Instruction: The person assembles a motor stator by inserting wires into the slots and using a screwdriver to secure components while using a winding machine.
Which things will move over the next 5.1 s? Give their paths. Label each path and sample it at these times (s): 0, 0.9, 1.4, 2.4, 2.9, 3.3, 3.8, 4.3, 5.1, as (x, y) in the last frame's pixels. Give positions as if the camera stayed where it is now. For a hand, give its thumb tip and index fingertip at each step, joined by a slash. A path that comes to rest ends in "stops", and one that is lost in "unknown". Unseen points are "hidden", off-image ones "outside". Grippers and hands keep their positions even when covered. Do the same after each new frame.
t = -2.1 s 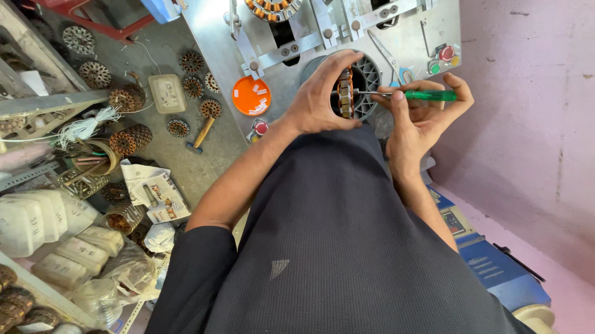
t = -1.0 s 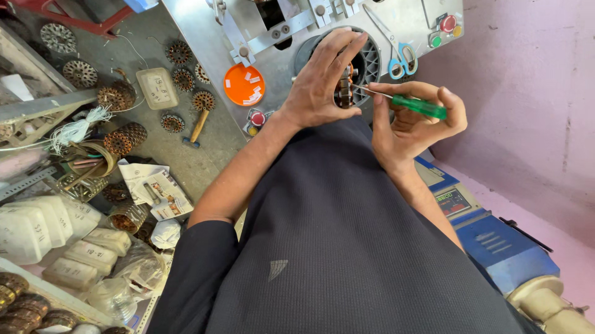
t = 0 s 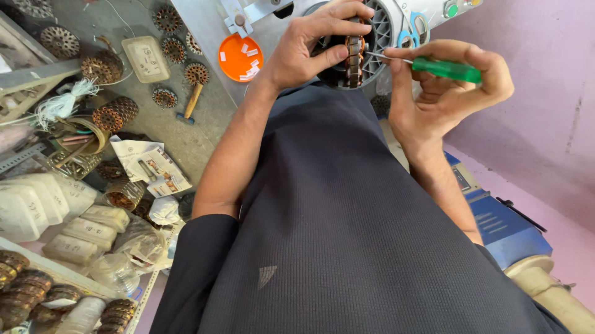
green-handled screwdriver: (423, 65) (425, 54) (558, 58) (441, 67) (401, 83) (376, 91) (380, 89) (395, 88) (393, 85)
small white insulation strip: hidden hidden hidden hidden (242, 59) (310, 68) (345, 83) (357, 85) (365, 59)
left hand: (347, 54)/(364, 31) (342, 54)/(338, 22) (242, 51)/(235, 45) (235, 56)/(237, 51) (242, 56)/(238, 51) (307, 72)/(302, 65) (338, 86)/(335, 81) (352, 91)/(351, 78) (342, 61)/(356, 17)
right hand: (397, 57)/(462, 54) (399, 43)/(458, 43) (588, 54)/(554, 52) (428, 54)/(423, 41) (377, 70)/(372, 60) (342, 90)/(345, 76) (353, 84)/(357, 78) (366, 82)/(371, 77) (369, 63)/(376, 56)

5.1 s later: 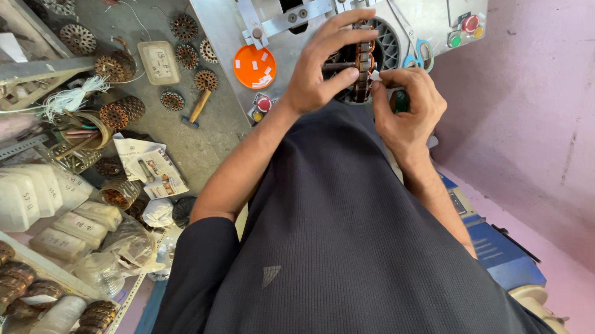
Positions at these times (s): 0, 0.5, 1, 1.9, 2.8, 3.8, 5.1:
green-handled screwdriver: (400, 102) (395, 101) (390, 88) (411, 61) (432, 77) (429, 82) (446, 77)
copper-wound stator with shaft: (364, 63) (360, 67) (357, 68) (352, 74) (370, 67) (372, 66) (379, 68)
left hand: (354, 76)/(371, 37) (361, 78)/(374, 57) (360, 73)/(371, 54) (359, 94)/(376, 56) (357, 73)/(378, 34) (355, 73)/(378, 34) (365, 79)/(384, 35)
right hand: (379, 80)/(387, 75) (375, 77)/(383, 78) (376, 80)/(377, 78) (374, 77)/(389, 68) (406, 73)/(491, 59) (404, 77)/(481, 74) (424, 68)/(492, 66)

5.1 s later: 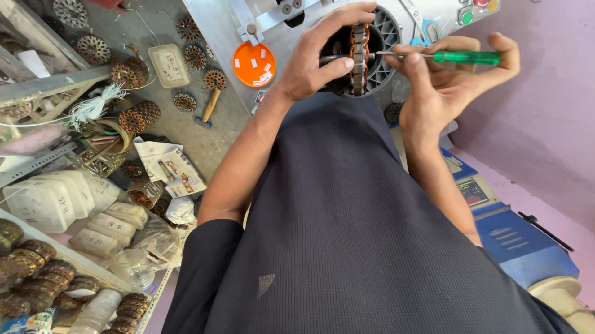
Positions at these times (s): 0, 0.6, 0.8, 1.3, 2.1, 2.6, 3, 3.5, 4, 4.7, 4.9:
green-handled screwdriver: (440, 57) (426, 76) (418, 81) (393, 97) (423, 46) (406, 31) (411, 36) (470, 65) (434, 70) (406, 64) (407, 79)
small white insulation strip: hidden hidden hidden hidden hidden hidden hidden hidden hidden (288, 55) (331, 59)
left hand: (352, 68)/(368, 19) (372, 86)/(364, 5) (373, 82)/(371, 6) (355, 64)/(370, 32) (354, 57)/(366, 38) (355, 57)/(365, 38) (357, 57)/(366, 38) (258, 50)/(256, 52) (255, 65)/(252, 58) (286, 58)/(280, 48) (322, 63)/(319, 50)
right hand: (414, 50)/(490, 39) (403, 66)/(477, 64) (394, 71)/(461, 74) (381, 78)/(416, 112) (397, 45)/(453, 36) (395, 40)/(431, 7) (396, 51)/(443, 12) (458, 44)/(508, 14) (418, 62)/(429, 35) (391, 58)/(392, 52) (381, 71)/(389, 66)

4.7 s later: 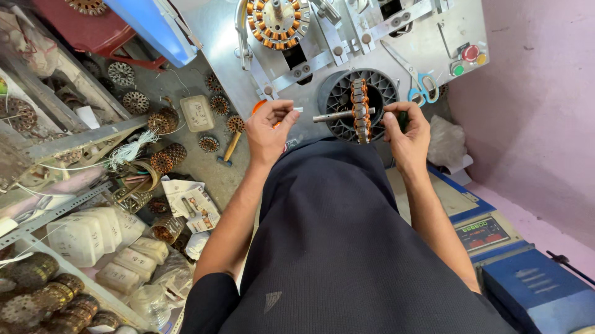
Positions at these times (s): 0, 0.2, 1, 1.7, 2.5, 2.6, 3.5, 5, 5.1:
green-handled screwdriver: (400, 119) (398, 134) (388, 148) (380, 147) (385, 153) (382, 153) (378, 136) (384, 100) (387, 105)
small white insulation strip: (297, 109) (332, 117) (357, 137) (356, 140) (358, 143) (356, 139) (356, 116) hidden hidden
left hand: (295, 113)/(291, 104) (325, 120)/(322, 109) (352, 140)/(346, 130) (348, 142)/(349, 137) (351, 144)/(349, 136) (350, 140)/(348, 135) (348, 113)/(360, 96) (345, 125)/(356, 96) (342, 121)/(354, 92)
right hand: (387, 114)/(387, 109) (376, 126)/(382, 122) (363, 140)/(369, 135) (363, 144)/(365, 135) (362, 145)/(367, 138) (361, 141)/(363, 136) (359, 118)/(363, 119) (359, 117)/(368, 106) (360, 116)/(369, 98)

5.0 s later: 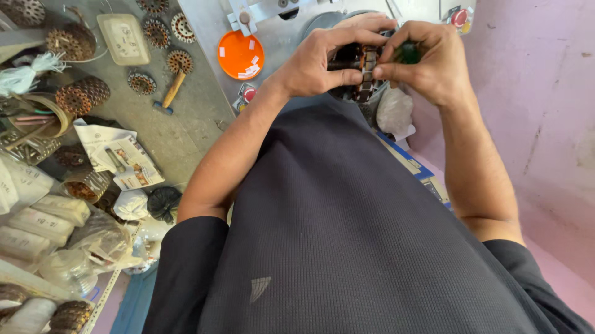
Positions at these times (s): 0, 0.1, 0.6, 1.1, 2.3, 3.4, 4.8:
green-handled screwdriver: (408, 54) (411, 61) (431, 63) (434, 67) (432, 100) (427, 66) (527, 82)
copper-wound stator with shaft: (368, 69) (369, 69) (371, 65) (373, 66) (382, 63) (383, 68) (392, 61)
left hand: (360, 80)/(383, 46) (360, 75)/(383, 39) (353, 66)/(376, 34) (358, 68)/(380, 33) (383, 102)/(398, 31) (376, 74)/(387, 14) (291, 51)/(285, 36)
right hand: (375, 71)/(388, 59) (378, 70)/(391, 50) (414, 61)/(477, 35) (407, 63)/(484, 52) (413, 86)/(463, 104) (404, 61)/(472, 47) (517, 65)/(571, 64)

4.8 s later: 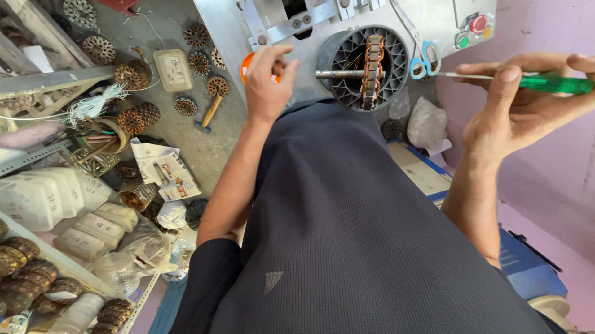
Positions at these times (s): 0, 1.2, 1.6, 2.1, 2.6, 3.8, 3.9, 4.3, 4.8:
green-handled screwdriver: (522, 82) (384, 118) (405, 117) (403, 109) (402, 115) (403, 118) (400, 113) (401, 94) (419, 82)
copper-wound stator with shaft: (372, 72) (372, 72) (372, 72) (372, 72) (372, 72) (376, 83) (375, 83) (373, 87) (374, 93)
small white insulation strip: hidden (352, 110) (369, 101) (374, 102) (374, 104) (383, 92) (382, 91) hidden hidden
left hand: (296, 64)/(289, 51) (341, 112)/(345, 101) (364, 102)/(359, 95) (370, 104)/(370, 92) (367, 105)/(366, 98) (369, 97)/(384, 77) (369, 94)/(385, 76) (371, 92)/(385, 73) (369, 104)/(386, 75)
right hand: (510, 65)/(568, 61) (351, 113)/(358, 95) (374, 102)/(377, 90) (380, 101)/(386, 98) (376, 108)/(382, 98) (383, 93)/(391, 96) (383, 94)/(389, 94) (384, 95)/(389, 86) (387, 95)/(392, 82)

